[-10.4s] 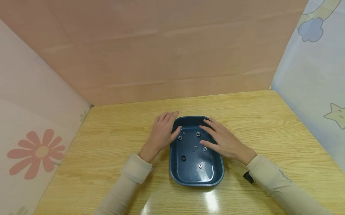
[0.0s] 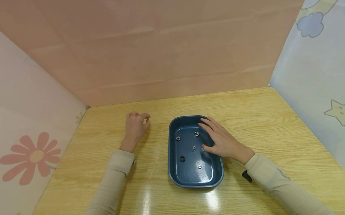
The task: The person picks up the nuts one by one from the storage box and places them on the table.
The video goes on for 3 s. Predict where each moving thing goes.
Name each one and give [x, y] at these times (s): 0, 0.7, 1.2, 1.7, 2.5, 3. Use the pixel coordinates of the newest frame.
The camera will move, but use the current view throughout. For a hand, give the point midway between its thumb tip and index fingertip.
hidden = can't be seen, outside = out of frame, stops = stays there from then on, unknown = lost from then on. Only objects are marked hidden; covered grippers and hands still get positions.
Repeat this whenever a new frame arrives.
left hand: [150, 119] [150, 120] [151, 122] [151, 124] stops

